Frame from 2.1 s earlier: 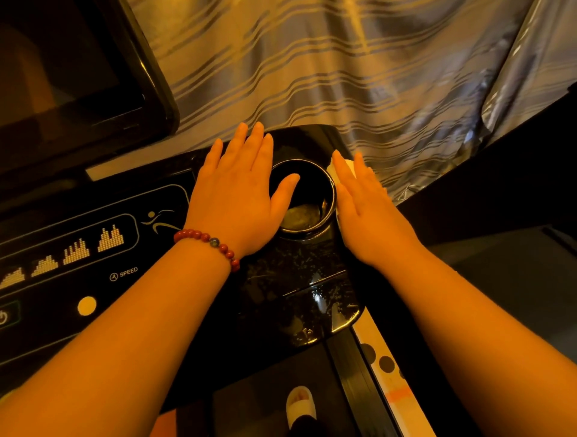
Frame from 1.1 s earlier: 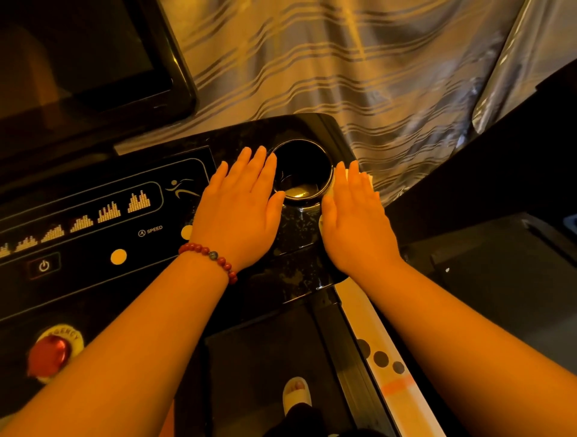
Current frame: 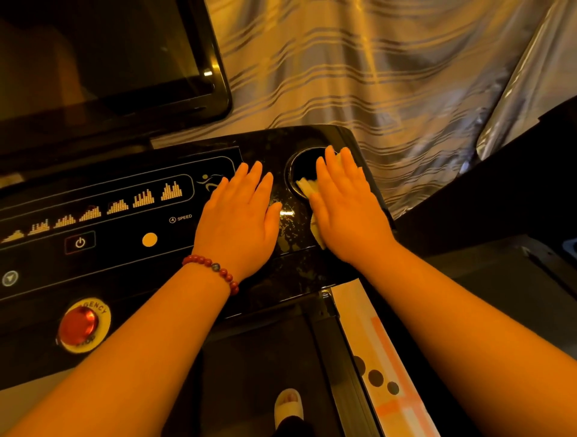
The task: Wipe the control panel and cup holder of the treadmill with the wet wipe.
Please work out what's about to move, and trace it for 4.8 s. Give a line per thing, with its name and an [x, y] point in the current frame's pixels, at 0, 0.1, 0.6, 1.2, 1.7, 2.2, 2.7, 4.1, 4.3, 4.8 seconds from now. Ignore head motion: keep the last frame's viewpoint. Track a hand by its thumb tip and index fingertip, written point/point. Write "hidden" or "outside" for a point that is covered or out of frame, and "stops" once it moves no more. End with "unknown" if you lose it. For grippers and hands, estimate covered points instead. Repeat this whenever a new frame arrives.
white wet wipe: [311, 196] [316, 195] [314, 154] [292, 168] [301, 207] [291, 246] [280, 293] [290, 298] [286, 299] [296, 294]
left hand: [276, 199]/[267, 164] [278, 196]/[268, 160] [281, 194]/[269, 157] [267, 192]/[260, 157] [270, 201]/[263, 162] [266, 241]/[256, 199] [256, 293]/[242, 243] [261, 312]/[242, 257] [260, 316]/[244, 266] [261, 314]/[238, 266]
right hand: [314, 191]/[323, 154] [316, 179]/[326, 143] [313, 158]/[323, 122] [282, 191]/[283, 155] [298, 219]/[307, 177] [295, 251]/[293, 211] [290, 299]/[278, 255] [295, 303]/[292, 268] [290, 307]/[289, 271] [300, 304]/[299, 267]

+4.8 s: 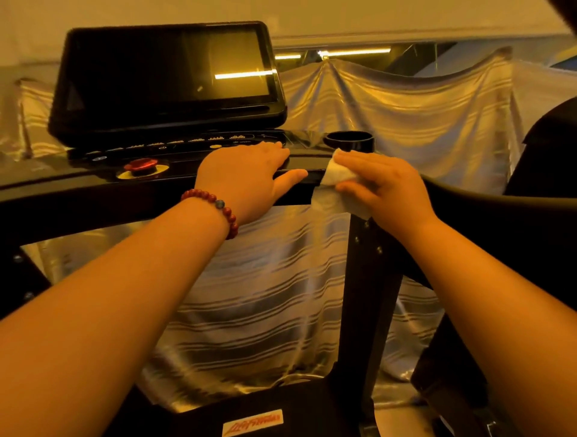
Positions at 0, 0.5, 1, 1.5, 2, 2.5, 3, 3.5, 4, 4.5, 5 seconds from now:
white wet wipe: [335, 185] [340, 186] [316, 188] [291, 187] [277, 189] [264, 186] [235, 188] [179, 201] [184, 204] [158, 209] [127, 214]
left hand: [304, 167]/[285, 149] [300, 165]/[297, 144] [258, 169]/[261, 141] [258, 169]/[260, 145] [256, 169]/[259, 143] [233, 187]/[236, 146] [199, 192]/[207, 160] [140, 201]/[138, 156] [130, 204]/[135, 155] [75, 214]/[71, 164] [72, 214]/[71, 171]
right hand: [341, 180]/[337, 153] [345, 180]/[344, 156] [320, 179]/[318, 154] [296, 180]/[289, 157] [286, 180]/[280, 158] [269, 180]/[264, 157] [245, 174]/[239, 162] [181, 194]/[171, 162] [181, 198]/[184, 161] [159, 203]/[150, 159] [156, 209]/[103, 179]

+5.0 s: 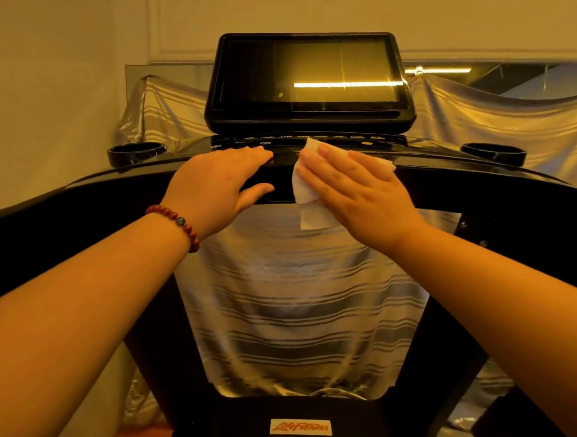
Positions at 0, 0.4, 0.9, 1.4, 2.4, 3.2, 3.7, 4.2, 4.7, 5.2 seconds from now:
white wet wipe: [313, 193] [303, 196] [288, 185] [255, 186] [204, 187] [182, 184] [152, 186] [120, 191] [111, 193] [111, 193]
left hand: [270, 186]/[268, 150] [261, 179]/[267, 142] [236, 177]/[244, 143] [208, 180]/[216, 147] [160, 183]/[176, 152] [128, 187]/[143, 158] [110, 193]/[127, 161] [94, 199]/[97, 166] [86, 209]/[97, 166] [48, 234]/outside
right hand: [335, 192]/[305, 158] [325, 195]/[295, 160] [289, 179]/[287, 147] [250, 179]/[255, 146] [199, 175]/[200, 157] [181, 180]/[172, 154] [155, 179]/[149, 163] [110, 186]/[112, 161] [100, 186]/[97, 165] [112, 183]/[109, 172]

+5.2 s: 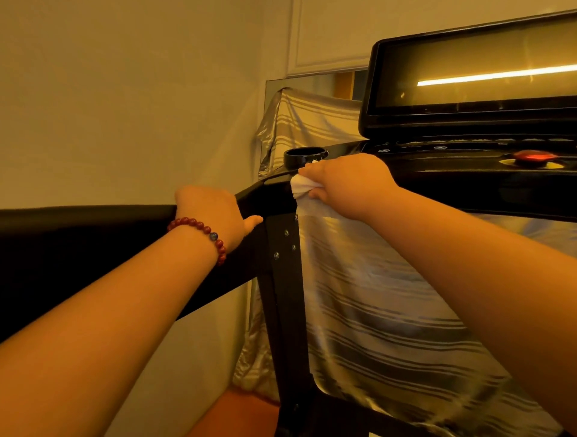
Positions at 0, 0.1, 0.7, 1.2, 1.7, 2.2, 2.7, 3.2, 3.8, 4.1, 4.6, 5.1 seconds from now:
white wet wipe: [305, 189] [303, 190] [282, 196] [274, 207] [280, 207] [278, 206] [277, 208] [279, 205] [282, 200] [281, 192] [282, 184] [287, 176]
left hand: [261, 218]/[213, 222] [260, 229]/[215, 217] [260, 240]/[217, 216] [261, 238]/[215, 217] [261, 237]/[215, 216] [260, 237]/[215, 216] [260, 238]/[215, 215] [262, 237]/[216, 217] [265, 225]/[220, 215] [260, 220]/[220, 194] [252, 224]/[219, 185] [254, 205]/[222, 184]
right hand: [309, 181]/[303, 172] [308, 183]/[302, 175] [300, 197]/[272, 173] [267, 198]/[256, 168] [295, 194]/[250, 173] [269, 207]/[248, 177] [279, 195]/[243, 177] [296, 192]/[251, 174] [301, 191]/[261, 164] [293, 190]/[266, 160] [297, 194]/[273, 162] [306, 189]/[278, 155]

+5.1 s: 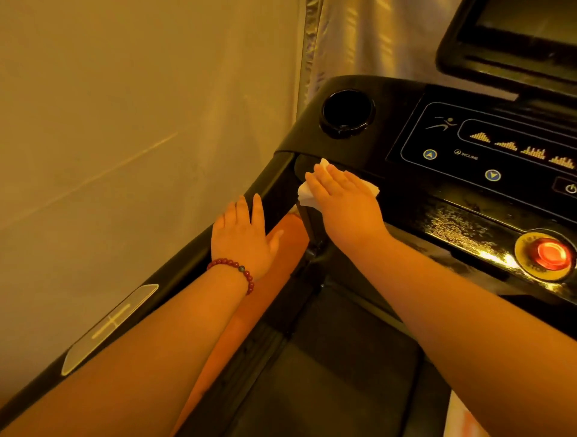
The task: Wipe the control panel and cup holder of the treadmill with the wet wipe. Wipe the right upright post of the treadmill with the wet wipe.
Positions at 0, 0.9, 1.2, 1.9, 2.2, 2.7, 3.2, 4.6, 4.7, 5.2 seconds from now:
white wet wipe: [312, 192] [336, 219] [386, 273] outside outside outside outside outside outside outside
left hand: [280, 226]/[254, 190] [312, 243]/[302, 197] [361, 287]/[356, 236] outside outside outside outside outside outside outside
right hand: [327, 208]/[307, 161] [348, 236]/[338, 193] [399, 295]/[395, 246] outside outside outside outside outside outside outside

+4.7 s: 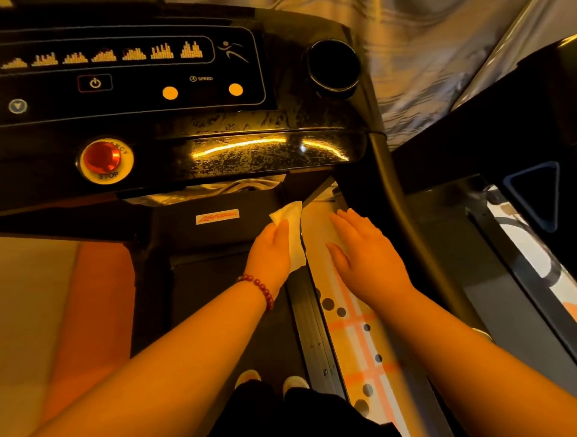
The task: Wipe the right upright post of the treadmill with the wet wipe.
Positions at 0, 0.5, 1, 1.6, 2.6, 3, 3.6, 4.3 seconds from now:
white wet wipe: [291, 230] [355, 201] [369, 188] [369, 180] [367, 180] [366, 176] [371, 190] [365, 174]
left hand: [280, 216]/[284, 222] [349, 194]/[348, 191] [369, 185]/[368, 177] [378, 175]/[362, 161] [377, 177]/[358, 167] [372, 184]/[356, 169] [382, 198]/[364, 179] [380, 171]/[358, 160]
right hand: [327, 240]/[331, 207] [375, 225]/[377, 190] [386, 223]/[389, 184] [387, 220]/[386, 185] [393, 218]/[388, 186] stops

